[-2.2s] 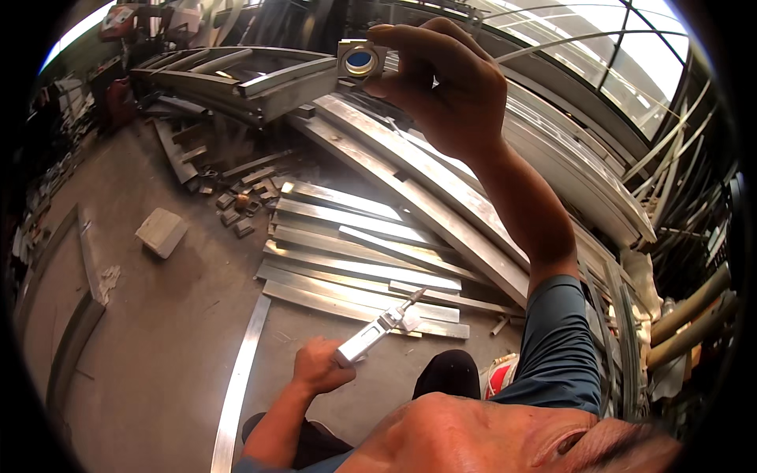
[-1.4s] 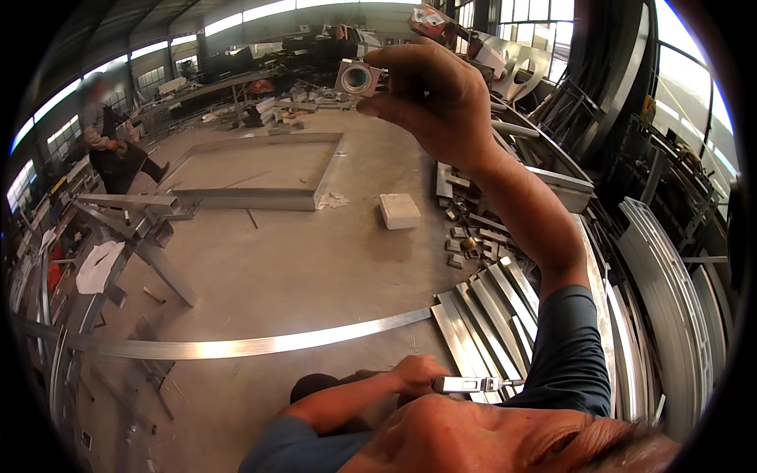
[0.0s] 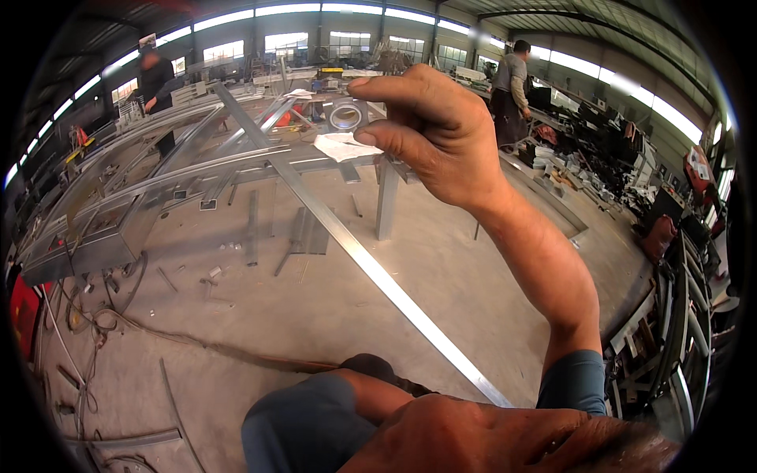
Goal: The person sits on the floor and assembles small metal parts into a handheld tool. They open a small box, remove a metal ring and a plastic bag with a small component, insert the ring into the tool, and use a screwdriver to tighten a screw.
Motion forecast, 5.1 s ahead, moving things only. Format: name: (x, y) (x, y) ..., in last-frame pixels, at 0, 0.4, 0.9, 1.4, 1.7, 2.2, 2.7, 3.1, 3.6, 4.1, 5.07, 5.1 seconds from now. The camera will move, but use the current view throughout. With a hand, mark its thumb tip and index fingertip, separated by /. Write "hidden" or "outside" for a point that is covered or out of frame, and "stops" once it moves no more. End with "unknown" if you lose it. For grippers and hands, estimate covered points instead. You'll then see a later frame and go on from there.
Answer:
square metal lens holder: (345, 116) (302, 119) (262, 152) (257, 170) (258, 167) (266, 173) (392, 140) (538, 159) (573, 185) (588, 199) (594, 209) (594, 210)
left hand: (465, 445)/(468, 444) (464, 438)/(467, 436) (467, 436)/(470, 433) (459, 434)/(461, 429) (456, 434)/(458, 429) (453, 433)/(455, 428) (440, 456)/(445, 451) (438, 460)/(442, 456) (443, 458)/(443, 457) stops
right hand: (362, 140)/(353, 93) (318, 149)/(311, 98) (277, 184)/(269, 130) (273, 195)/(263, 148) (273, 191)/(262, 146) (280, 193)/(270, 151) (401, 163)/(402, 124) (537, 180)/(546, 145) (573, 204)/(584, 169) (589, 215)/(600, 183) (590, 228)/(605, 197) (589, 228)/(605, 198)

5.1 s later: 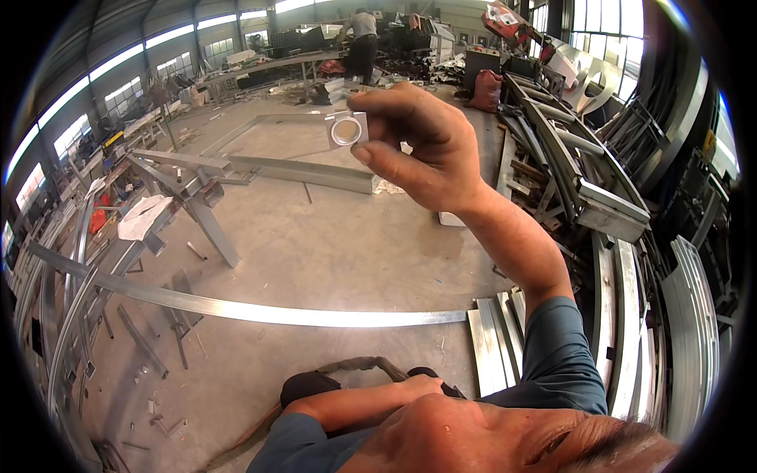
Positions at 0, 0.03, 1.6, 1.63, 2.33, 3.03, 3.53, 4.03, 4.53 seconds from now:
square metal lens holder: (347, 130) (347, 131) (537, 293) (539, 308) (479, 418) (487, 410) (485, 404) stops
small yellow screwdriver: hidden hidden hidden hidden hidden hidden (458, 384) (452, 399) (452, 399)
left hand: (432, 403)/(432, 403) (433, 403)/(432, 404) (451, 353)/(455, 349) (453, 353)/(456, 350) (460, 354)/(456, 354) (455, 347)/(458, 342) (454, 385)/(460, 385) (450, 377)/(460, 377) (361, 349)/(360, 350)
right hand: (357, 153)/(352, 107) (358, 154)/(352, 108) (532, 305)/(541, 294) (534, 315)/(543, 306) (476, 421)/(481, 417) (483, 412)/(490, 411) (482, 409)/(488, 409) (491, 406)/(499, 404) (393, 397)/(416, 379)

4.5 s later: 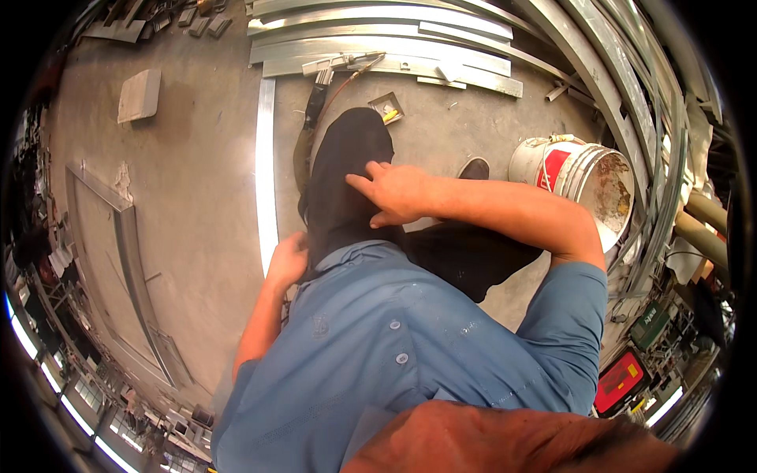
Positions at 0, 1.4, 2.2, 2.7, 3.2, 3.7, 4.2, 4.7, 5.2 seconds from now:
clear hinged plastic box: hidden (330, 106) (327, 128) (323, 142) (317, 121) (321, 134) (325, 135) (313, 108) (314, 130)
white square foam pad: hidden hidden hidden hidden hidden hidden hidden (313, 119) (326, 132)
left hand: (311, 249)/(311, 248) (356, 121)/(320, 89) (349, 152)/(321, 115) (344, 159)/(310, 117) (335, 150)/(313, 110) (339, 149)/(304, 105) (337, 149)/(305, 112) (315, 137)/(276, 113) (327, 147)/(300, 109)
right hand: (379, 224)/(354, 185) (336, 122)/(324, 97) (336, 146)/(319, 116) (347, 170)/(323, 113) (329, 141)/(313, 98) (346, 145)/(309, 110) (348, 142)/(309, 109) (347, 106)/(321, 70) (334, 135)/(323, 121)

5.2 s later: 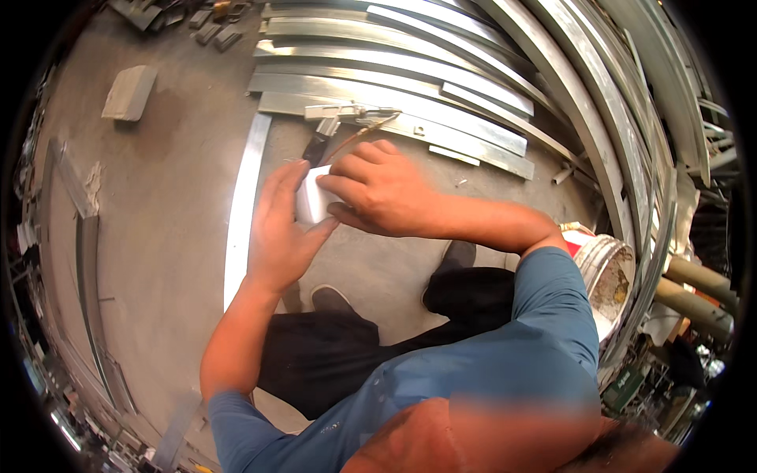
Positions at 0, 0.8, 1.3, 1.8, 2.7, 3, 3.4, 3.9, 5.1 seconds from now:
square metal lens holder: (419, 130) (419, 130) (419, 130) (419, 130) (419, 130) (419, 130) (417, 139) (410, 174) (418, 180)
clear hinged plastic box: (315, 196) (321, 202) (346, 179) (346, 183) (378, 270) stops
white square foam pad: (319, 193) (318, 199) (402, 96) (400, 242) stops
left hand: (326, 220)/(302, 164) (334, 229)/(314, 170) (329, 219)/(301, 159) (328, 220)/(307, 160) (364, 273)/(376, 241) (402, 218)/(401, 191) (413, 188)/(402, 175) (396, 170)/(406, 169) (400, 176)/(412, 172)
right hand: (338, 207)/(329, 187) (345, 202)/(348, 192) (400, 101)/(397, 98) (403, 145)/(397, 135) (466, 109)/(458, 102) (425, 124)/(429, 115) (417, 147)/(417, 137) (415, 182)/(410, 165) (420, 192)/(420, 168)

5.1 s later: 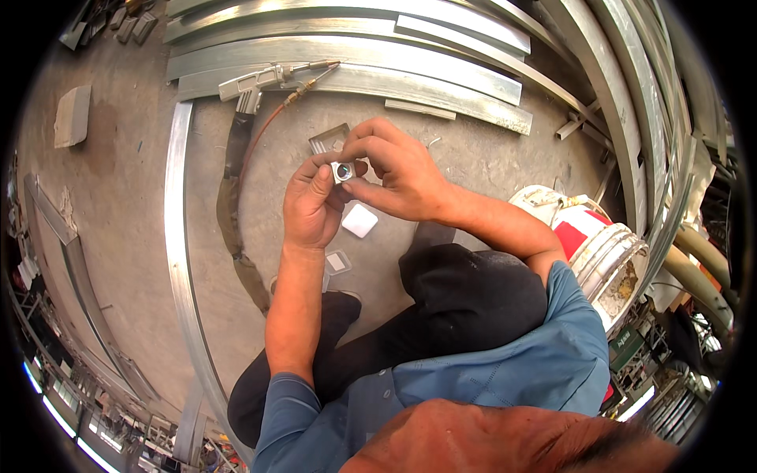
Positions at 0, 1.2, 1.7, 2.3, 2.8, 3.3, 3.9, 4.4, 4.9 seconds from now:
square metal lens holder: (343, 171) (348, 174) (347, 174) (336, 167) (295, 138) (417, 46) (340, 113) (369, 83) (372, 80)
small metal retaining ring: (344, 171) (349, 175) (349, 175) (385, 134) (369, 152) (376, 144) (383, 136) (412, 98) (409, 88)
left hand: (320, 167)/(341, 154) (324, 171)/(341, 158) (323, 172)/(344, 158) (305, 170)/(331, 150) (257, 142)/(288, 110) (398, 49)/(389, 43) (320, 115)/(325, 105) (366, 81)/(360, 80) (357, 132)/(350, 120)
right hand: (351, 185)/(343, 154) (355, 187)/(342, 155) (352, 189)/(342, 163) (376, 155)/(384, 123) (368, 168)/(370, 140) (342, 227)/(338, 203) (370, 155)/(377, 133) (403, 106)/(409, 92) (414, 94)/(423, 81)

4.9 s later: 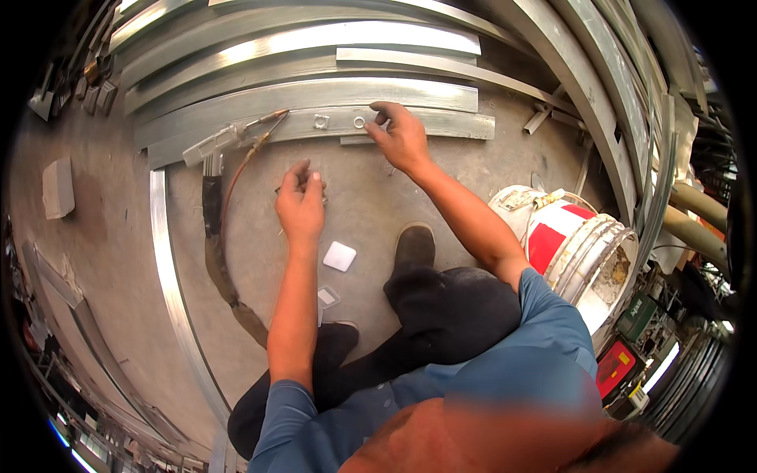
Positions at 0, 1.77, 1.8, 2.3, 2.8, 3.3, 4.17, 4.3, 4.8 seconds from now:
small plastic bag with lens: hidden (323, 211) (323, 211) (327, 220) (330, 229) (329, 230) (321, 216) (313, 217) (325, 208)
left hand: (317, 176)/(309, 165) (327, 229)/(319, 222) (327, 230)/(320, 224) (324, 234)/(316, 232) (324, 237)/(318, 241) (317, 230)/(305, 223) (303, 222)/(297, 218) (292, 223)/(290, 216) (318, 226)/(313, 225)
right hand: (366, 125)/(374, 109) (329, 217)/(322, 199) (329, 217)/(322, 199) (331, 225)/(321, 206) (335, 239)/(325, 219) (338, 234)/(328, 219) (330, 221)/(321, 205) (331, 213)/(323, 210) (332, 202)/(321, 208)

